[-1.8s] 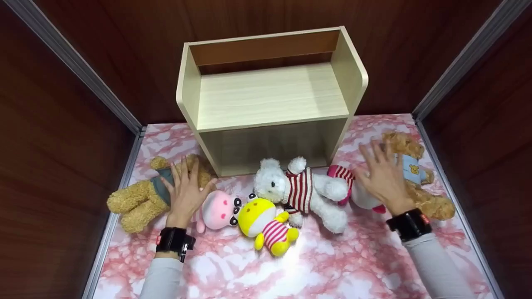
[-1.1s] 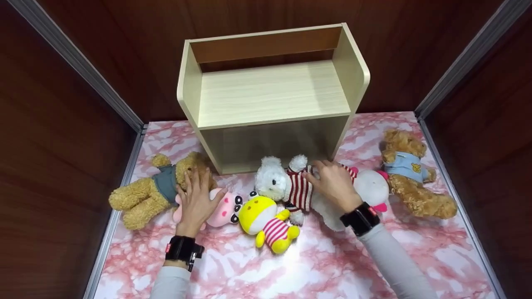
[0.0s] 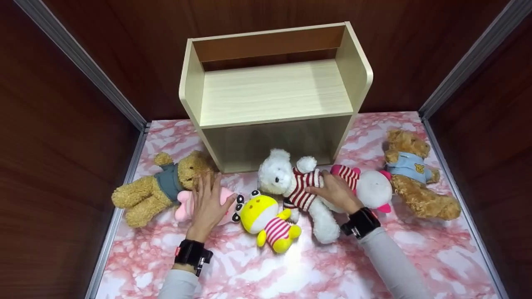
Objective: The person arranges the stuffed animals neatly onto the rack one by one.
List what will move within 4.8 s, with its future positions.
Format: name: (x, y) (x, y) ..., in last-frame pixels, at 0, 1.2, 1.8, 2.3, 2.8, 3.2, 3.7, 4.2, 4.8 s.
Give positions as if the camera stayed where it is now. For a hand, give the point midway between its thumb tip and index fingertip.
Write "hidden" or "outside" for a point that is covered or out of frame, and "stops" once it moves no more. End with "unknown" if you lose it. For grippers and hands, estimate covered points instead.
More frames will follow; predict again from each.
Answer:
white teddy bear in striped sweater: (302, 189) (301, 176) (295, 172) (295, 164) (298, 143) (300, 136) stops
left hand: (232, 182) (290, 181) (288, 174) (288, 172) (284, 174) (285, 177) (282, 176) (281, 177) (274, 173)
right hand: (317, 182) (314, 173) (309, 176) (306, 167) (310, 140) (314, 130) (314, 124) (314, 129) (320, 132)

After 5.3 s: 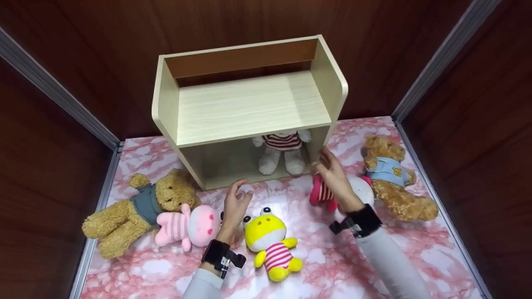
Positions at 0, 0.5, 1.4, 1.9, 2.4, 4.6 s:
brown teddy bear in light blue shirt: (390, 175) (390, 175) (390, 172) (391, 171) (395, 174) (303, 192)
left hand: (253, 184) (247, 182) (239, 182) (238, 183) (239, 183) (275, 173)
right hand: (323, 152) (370, 151) (388, 166) (392, 166) (400, 168) unknown

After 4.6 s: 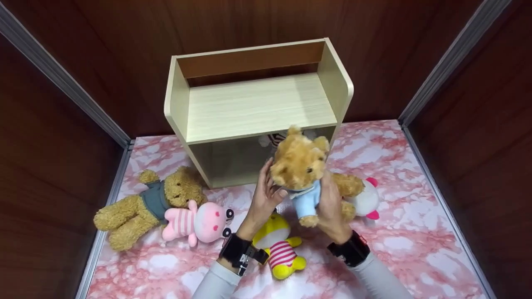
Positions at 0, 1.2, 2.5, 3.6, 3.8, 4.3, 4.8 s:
brown teddy bear in light blue shirt: (308, 189) (275, 186) (272, 185) (248, 170) (242, 167) (241, 159) (242, 154)
left hand: (281, 171) (258, 170) unknown

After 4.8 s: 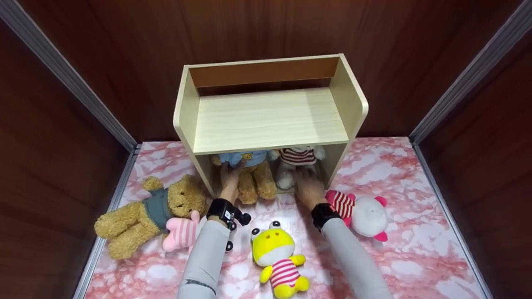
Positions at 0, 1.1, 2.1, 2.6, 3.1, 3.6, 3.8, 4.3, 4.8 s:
brown teddy bear in light blue shirt: (249, 166) (265, 161) (258, 169) (255, 182) stops
left hand: (240, 157) (262, 151) (256, 164) (256, 176) (247, 190) (217, 192) (201, 188) (175, 184) (154, 189)
right hand: (299, 175) (302, 175) (302, 178) (306, 180) (313, 185) (319, 187) (321, 189) (325, 191) (324, 194)

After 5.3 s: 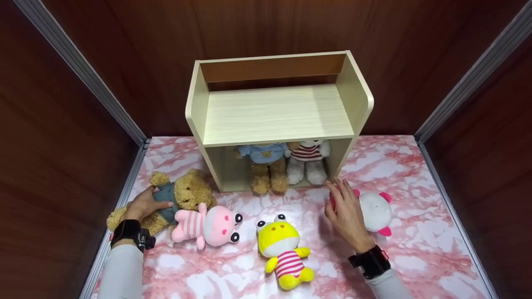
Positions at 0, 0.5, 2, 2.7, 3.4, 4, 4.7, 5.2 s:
tan teddy bear in dark green shirt: (164, 203) (163, 206) (181, 189) (233, 193) (244, 199) (225, 201) (221, 204) (246, 192)
left hand: (168, 192) (170, 199) (178, 185) (230, 188) (244, 190) (229, 197) (225, 201) (249, 186)
right hand: (332, 189) (332, 189) (330, 189) (296, 189) (272, 187) (275, 177) (261, 178) (274, 174)

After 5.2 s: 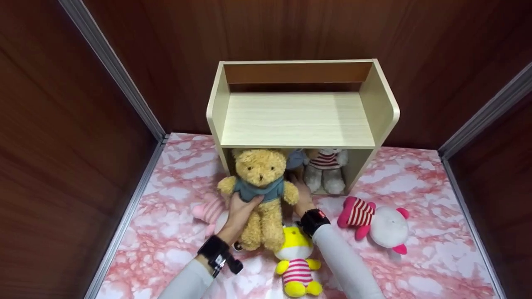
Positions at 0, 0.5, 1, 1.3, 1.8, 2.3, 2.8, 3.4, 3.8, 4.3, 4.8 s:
tan teddy bear in dark green shirt: (259, 195) (259, 175) (257, 173) (256, 173) (256, 166) stops
yellow frog plush in striped shirt: (296, 259) (296, 259) (296, 259) (296, 259) (296, 259) (296, 259) (296, 259) (296, 259) (296, 259) (292, 259) (295, 247)
left hand: (262, 190) (261, 171) (259, 174) (271, 185) (268, 170) (269, 165) (265, 177) (268, 186) (283, 204) (292, 226) (291, 214)
right hand: (288, 179) (282, 178) (280, 181) (280, 180) (281, 180) (280, 181) (283, 182) (301, 183) (318, 198) (330, 204) (336, 208)

